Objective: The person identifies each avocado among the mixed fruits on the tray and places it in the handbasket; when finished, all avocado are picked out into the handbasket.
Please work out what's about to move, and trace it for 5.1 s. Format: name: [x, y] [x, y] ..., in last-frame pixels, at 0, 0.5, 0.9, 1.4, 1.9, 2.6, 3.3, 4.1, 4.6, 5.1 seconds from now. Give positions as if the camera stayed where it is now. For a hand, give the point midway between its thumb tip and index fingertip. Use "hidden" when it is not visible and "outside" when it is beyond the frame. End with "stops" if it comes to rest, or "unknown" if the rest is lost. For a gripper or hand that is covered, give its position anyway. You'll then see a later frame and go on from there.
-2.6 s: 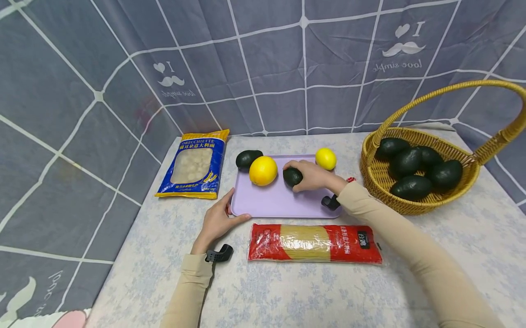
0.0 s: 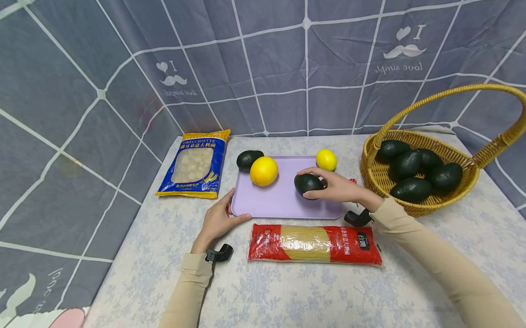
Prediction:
dark green avocado: [311, 184] [314, 180] [324, 176] [341, 168] [367, 164] [399, 158] [411, 145] [405, 142] [399, 144] [395, 151]
right hand: [299, 186] [310, 181] [322, 175] [340, 167] [369, 160] [405, 154] [421, 141] [405, 133] [399, 137] [391, 147]

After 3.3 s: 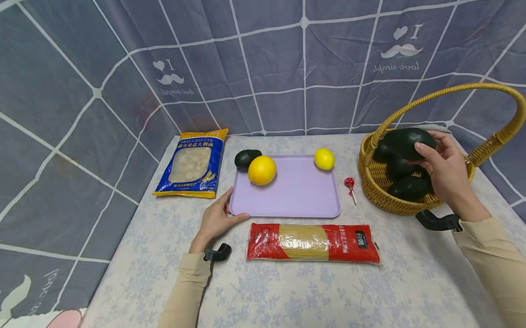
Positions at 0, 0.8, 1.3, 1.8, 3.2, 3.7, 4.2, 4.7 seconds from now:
dark green avocado: [408, 144] [402, 141] [397, 143] [393, 150] [386, 159] stops
right hand: [418, 140] [402, 133] [396, 136] [388, 147] [381, 156] [382, 160] stops

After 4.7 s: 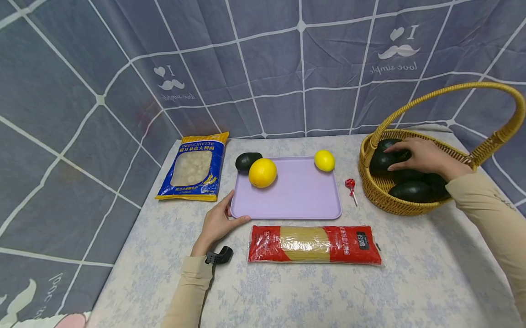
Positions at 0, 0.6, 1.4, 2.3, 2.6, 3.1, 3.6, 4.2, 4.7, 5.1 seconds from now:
right hand: [385, 161] [386, 161] [393, 167] [361, 173] [345, 172] [310, 165] [278, 156] [253, 148] [244, 145] [239, 153]

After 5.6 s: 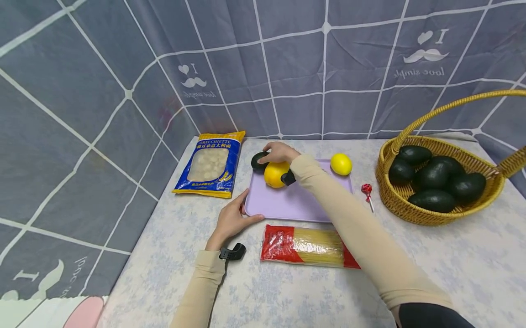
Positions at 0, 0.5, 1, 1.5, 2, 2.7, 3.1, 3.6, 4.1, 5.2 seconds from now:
dark green avocado: [262, 162] [262, 163] [261, 164] [262, 164] [262, 157] [268, 146] [274, 143] [281, 142] [289, 148] [364, 159]
right hand: [258, 157] [256, 160] [255, 164] [255, 164] [255, 158] [262, 146] [268, 143] [274, 141] [282, 146] [361, 158]

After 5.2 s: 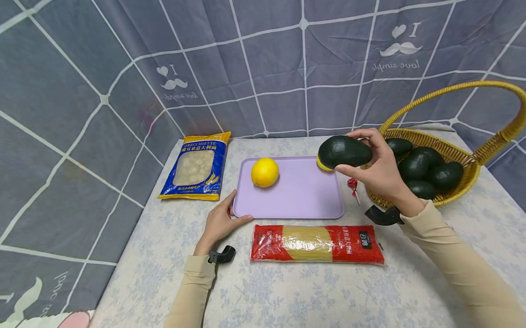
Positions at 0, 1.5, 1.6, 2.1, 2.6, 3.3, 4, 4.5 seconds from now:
dark green avocado: [345, 153] [417, 160] [416, 162] [408, 168] [405, 172] [403, 178] [397, 181] [396, 182]
right hand: [342, 152] [414, 154] [413, 155] [402, 163] [396, 170] [395, 173] stops

